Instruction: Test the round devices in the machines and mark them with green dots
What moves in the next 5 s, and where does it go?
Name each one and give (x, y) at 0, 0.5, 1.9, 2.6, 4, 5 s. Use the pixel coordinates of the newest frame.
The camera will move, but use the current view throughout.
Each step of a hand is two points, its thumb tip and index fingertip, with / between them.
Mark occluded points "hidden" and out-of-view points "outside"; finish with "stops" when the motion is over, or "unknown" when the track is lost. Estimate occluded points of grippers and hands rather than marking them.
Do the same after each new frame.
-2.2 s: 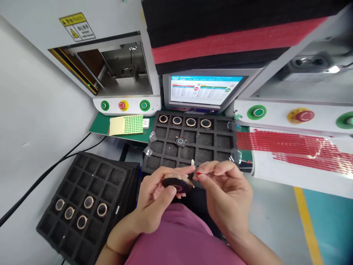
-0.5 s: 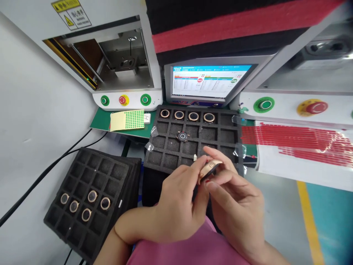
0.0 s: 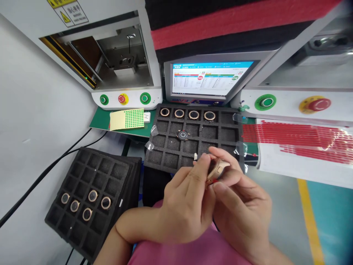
rose-gold round smartwatch: (217, 172) (218, 171) (225, 184) (224, 185) (230, 203) (202, 182)
small red sticker: (211, 181) (216, 182) hidden hidden hidden (197, 167)
left hand: (213, 188)/(219, 153) (217, 190)/(218, 157) (212, 192)/(228, 177) (209, 194)/(220, 176) (209, 201)/(243, 186) (193, 174)/(202, 157)
right hand: (212, 178)/(214, 194) (214, 181)/(217, 198) (221, 183)/(217, 178) (219, 179)/(222, 179) (227, 196)/(227, 204) (221, 187)/(197, 159)

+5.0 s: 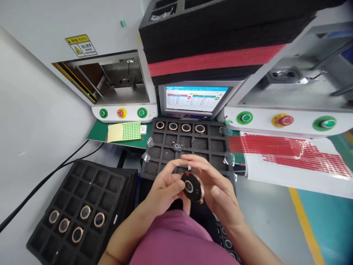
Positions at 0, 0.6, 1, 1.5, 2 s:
rose-gold round smartwatch: (192, 187) (223, 163) (236, 161) (230, 161) (234, 150)
rose-gold round smartwatch: (178, 146) (177, 145) (174, 139) (166, 135) (139, 119)
left hand: (185, 180)/(192, 166) (174, 151)/(178, 145) (175, 142)/(178, 140) (174, 135)/(169, 135) (143, 113)/(141, 117)
right hand: (207, 190)/(188, 167) (224, 161)/(224, 157) (239, 159)/(238, 157) (235, 159)/(233, 159) (233, 152)/(238, 150)

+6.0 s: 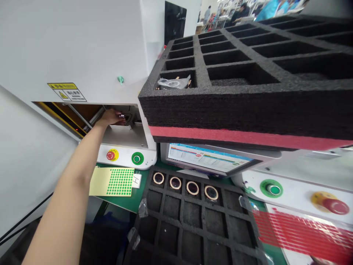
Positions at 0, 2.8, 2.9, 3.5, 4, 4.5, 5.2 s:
rose-gold round smartwatch: hidden (345, 131) outside outside outside hidden hidden
rose-gold round smartwatch: hidden hidden (125, 118) (114, 130) (114, 130) hidden hidden

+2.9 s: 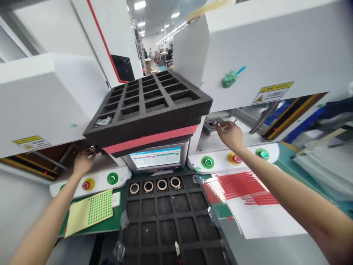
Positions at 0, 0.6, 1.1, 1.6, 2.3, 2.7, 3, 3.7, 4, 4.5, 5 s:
rose-gold round smartwatch: (215, 124) (218, 131) (218, 131) hidden hidden hidden hidden hidden hidden hidden hidden
rose-gold round smartwatch: (92, 150) (81, 161) (81, 161) hidden hidden hidden hidden hidden hidden hidden hidden
left hand: (97, 152)/(94, 152) outside outside outside outside/(115, 264) (119, 233)/(121, 232) (124, 217)/(125, 220) (124, 214)/(123, 217) (116, 224)/(114, 221) outside (120, 247)/(119, 258)
right hand: (215, 127)/(218, 126) (161, 176)/(165, 171) (164, 204)/(169, 205) outside outside outside outside outside (261, 223)/(259, 225) (220, 196)/(217, 194) (230, 256)/(228, 247)

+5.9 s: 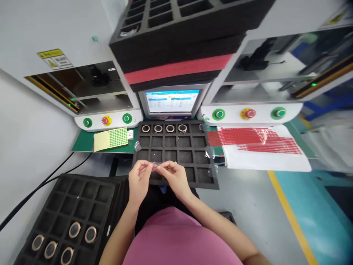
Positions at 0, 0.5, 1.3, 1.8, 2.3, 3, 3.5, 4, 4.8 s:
clear protective film strip: (155, 167) (167, 171) (171, 175) (172, 177) (172, 177) (172, 175) (177, 176) (183, 195) (195, 105)
left hand: (153, 163)/(152, 167) (165, 168)/(163, 162) (170, 172)/(170, 175) (174, 175)/(171, 177) (172, 174)/(171, 178) (170, 169)/(169, 174) (175, 174)/(175, 179) (179, 185)/(180, 188) (135, 68)/(136, 61)
right hand: (156, 167)/(158, 170) (169, 172)/(170, 174) (174, 174)/(173, 179) (173, 177)/(174, 177) (174, 180)/(174, 183) (186, 173)/(184, 174) (182, 173)/(180, 177) (182, 188)/(186, 180) (200, 112)/(203, 118)

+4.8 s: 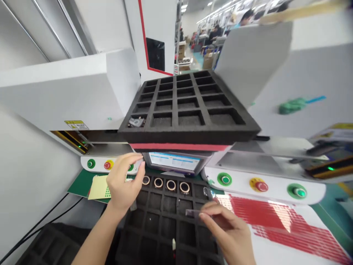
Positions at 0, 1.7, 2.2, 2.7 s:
right hand: (200, 215)/(204, 222) (145, 92)/(148, 94) (146, 94)/(150, 96) (144, 89)/(153, 94)

